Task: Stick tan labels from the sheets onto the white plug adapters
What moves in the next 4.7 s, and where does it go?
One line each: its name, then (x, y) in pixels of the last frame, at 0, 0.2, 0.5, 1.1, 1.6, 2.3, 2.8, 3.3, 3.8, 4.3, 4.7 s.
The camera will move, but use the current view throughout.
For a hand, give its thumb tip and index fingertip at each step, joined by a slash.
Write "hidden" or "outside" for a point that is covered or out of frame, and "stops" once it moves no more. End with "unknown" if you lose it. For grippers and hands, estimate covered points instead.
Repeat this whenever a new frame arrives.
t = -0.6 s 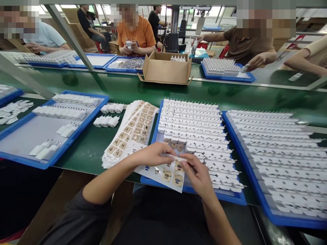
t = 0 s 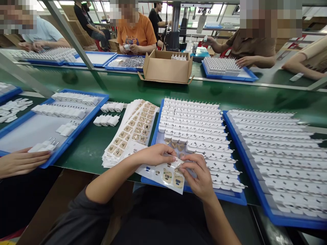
mostly used label sheet: (159, 171) (160, 171) (157, 164) (150, 150) stops
tan label: hidden (180, 167) (194, 166) (184, 164) (173, 161) (175, 167) (180, 166) (176, 162) (174, 163) (172, 164) (175, 163)
white plug adapter: (168, 136) (168, 136) (168, 136) (167, 136) (170, 142) (171, 156) (173, 160) stops
left hand: (178, 160)/(176, 163) (178, 160)/(176, 163) (176, 154)/(175, 157) (168, 141)/(167, 136) (174, 148)/(168, 137) (172, 165)/(171, 147) (173, 168)/(174, 151) (174, 169)/(176, 152) (174, 169)/(176, 153) (171, 168)/(171, 156) (172, 168)/(174, 159)
right hand: (183, 166)/(180, 167) (187, 165)/(184, 167) (200, 166)/(197, 168) (192, 163)/(190, 164) (178, 160)/(175, 161) (180, 165)/(180, 165) (185, 159)/(185, 159) (182, 156)/(183, 157) (178, 158)/(180, 158) (174, 162)/(174, 157) (173, 162)/(176, 158)

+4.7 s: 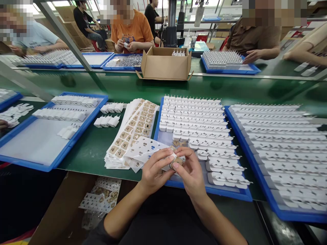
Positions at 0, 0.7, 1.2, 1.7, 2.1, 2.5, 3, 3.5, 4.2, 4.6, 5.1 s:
mostly used label sheet: (149, 150) (149, 150) (149, 150) (155, 157) (155, 157) (161, 162) (163, 164) (165, 161) (153, 149) stops
tan label: (177, 162) (172, 162) (174, 167) (175, 143) (176, 144) hidden hidden hidden hidden hidden hidden
white plug adapter: (174, 160) (171, 161) (170, 158) (96, 133) (91, 135) stops
tan label: hidden hidden hidden hidden hidden hidden hidden (175, 165) (197, 166) (197, 166) (183, 170)
white plug adapter: hidden hidden hidden hidden hidden hidden hidden hidden hidden (191, 142) (181, 154)
left hand: (175, 167)/(176, 158) (172, 169)/(170, 156) (170, 165)/(169, 151) (101, 135)/(93, 131) (97, 136)/(89, 132) (165, 157)/(169, 145) (176, 143)/(169, 152) (178, 138)/(168, 146) (187, 146)/(184, 147) (193, 150)/(195, 144) (179, 159)/(176, 143)
right hand: (176, 161)/(178, 157) (178, 165)/(176, 157) (185, 166)/(182, 168) (183, 149)/(181, 143) (179, 151)/(176, 147) (179, 153)/(175, 147) (181, 159)/(177, 156) (177, 160)/(173, 161) (202, 167)/(202, 169) (200, 171)/(200, 173) (190, 170)/(191, 171)

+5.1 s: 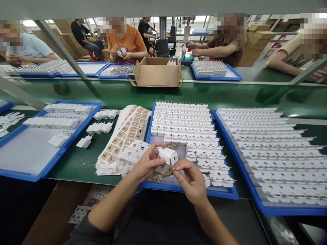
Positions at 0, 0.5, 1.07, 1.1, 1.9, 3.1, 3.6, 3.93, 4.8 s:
tan label: (170, 170) (163, 173) (167, 165) (167, 165) (166, 164) (165, 164) (165, 169) (165, 170) (163, 166)
white plug adapter: (168, 156) (162, 160) (162, 162) stops
left hand: (166, 160)/(165, 146) (164, 168)/(163, 153) (163, 169)/(163, 156) (163, 169)/(163, 156) (164, 168)/(163, 157) (162, 167)/(160, 159) (163, 170)/(161, 165) (163, 171)/(161, 166) (162, 170)/(159, 159)
right hand: (176, 170)/(176, 171) (168, 168)/(168, 170) (172, 158)/(173, 159) (172, 158)/(173, 159) (169, 160)/(171, 161) (163, 166)/(164, 155) (168, 162)/(165, 160) (169, 163)/(165, 161) (169, 166)/(166, 167)

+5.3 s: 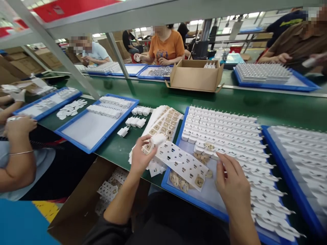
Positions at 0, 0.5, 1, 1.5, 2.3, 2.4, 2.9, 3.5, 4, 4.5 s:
mostly used label sheet: (180, 162) (176, 162) (181, 171) (190, 172) (171, 144) (142, 131) (83, 175) hidden hidden hidden
white plug adapter: (158, 140) (128, 133) stops
tan label: (200, 182) (199, 181) (198, 190) (201, 174) (214, 176) (212, 173) (211, 178) (207, 172) (210, 176) (213, 179)
empty white backing sheet: (155, 168) (155, 168) (155, 168) (155, 168) (155, 168) (150, 155) (94, 199) hidden hidden hidden
left hand: (155, 145)/(151, 137) (128, 139)/(122, 135) (178, 166)/(181, 154) (197, 165)/(189, 172) (165, 137)/(162, 145) (133, 132)/(136, 136) (80, 176)/(81, 181) (106, 156)/(99, 148) (208, 149)/(208, 150) (208, 157)/(208, 157)
right hand: (219, 161)/(216, 152) (198, 166)/(194, 158) (198, 167)/(193, 157) (206, 175)/(200, 167) (221, 178)/(222, 179) (220, 177)/(221, 177) (217, 175)/(221, 175) (215, 177)/(214, 176) (217, 183)/(216, 182) (220, 184)/(219, 184)

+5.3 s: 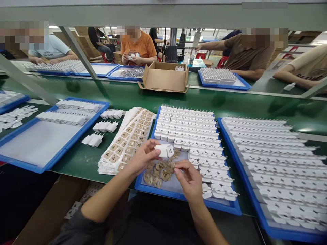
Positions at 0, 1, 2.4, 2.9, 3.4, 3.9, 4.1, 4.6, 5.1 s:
tan label: (172, 165) (165, 165) (162, 165) (159, 167) (160, 170) (159, 168) (157, 165) (160, 166) (167, 149)
white plug adapter: (165, 150) (161, 165) (159, 164) (158, 166) (158, 167) (158, 166) (157, 165) (159, 166) (137, 149)
left hand: (162, 150)/(160, 145) (169, 173)/(168, 159) (166, 169)/(165, 158) (165, 170)/(160, 161) (165, 171)/(161, 164) (165, 172)/(160, 162) (164, 171)/(158, 161) (166, 172)/(162, 161) (139, 155)/(132, 148)
right hand: (176, 169)/(174, 169) (171, 162)/(171, 162) (166, 162)/(167, 158) (164, 165)/(162, 161) (164, 165)/(164, 164) (165, 166)/(162, 163) (161, 170)/(161, 161) (165, 168)/(162, 168) (171, 158)/(169, 150)

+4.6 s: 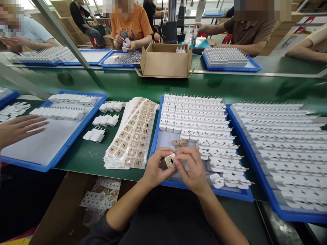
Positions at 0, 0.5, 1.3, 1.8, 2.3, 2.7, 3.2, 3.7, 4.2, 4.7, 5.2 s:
tan label: (171, 161) (176, 141) hidden hidden hidden hidden hidden hidden hidden hidden hidden
white plug adapter: (170, 161) (144, 143) (100, 140) stops
full sheet of tan labels: (142, 135) (142, 135) (142, 135) (142, 135) (143, 137) (135, 138) (159, 150) (171, 170) (166, 168) (165, 170) (166, 162)
tan label: hidden hidden hidden hidden hidden hidden hidden hidden (187, 160) (187, 166) (198, 168)
left hand: (177, 165)/(172, 155) (146, 150)/(138, 143) (126, 146)/(119, 147) (134, 152)/(131, 140) (136, 148)/(139, 141) (124, 138)/(126, 134) (153, 170)/(160, 167) (180, 161)/(186, 154) (181, 156)/(182, 160) (182, 160)/(182, 163) (186, 140)/(185, 132)
right hand: (177, 162)/(174, 163) (181, 150)/(178, 142) (176, 155)/(173, 151) (178, 156)/(173, 153) (178, 156)/(173, 154) (176, 158)/(171, 154) (178, 162)/(174, 151) (184, 166)/(179, 155) (191, 162)/(187, 153) (192, 165)/(188, 168) (206, 170)/(205, 173)

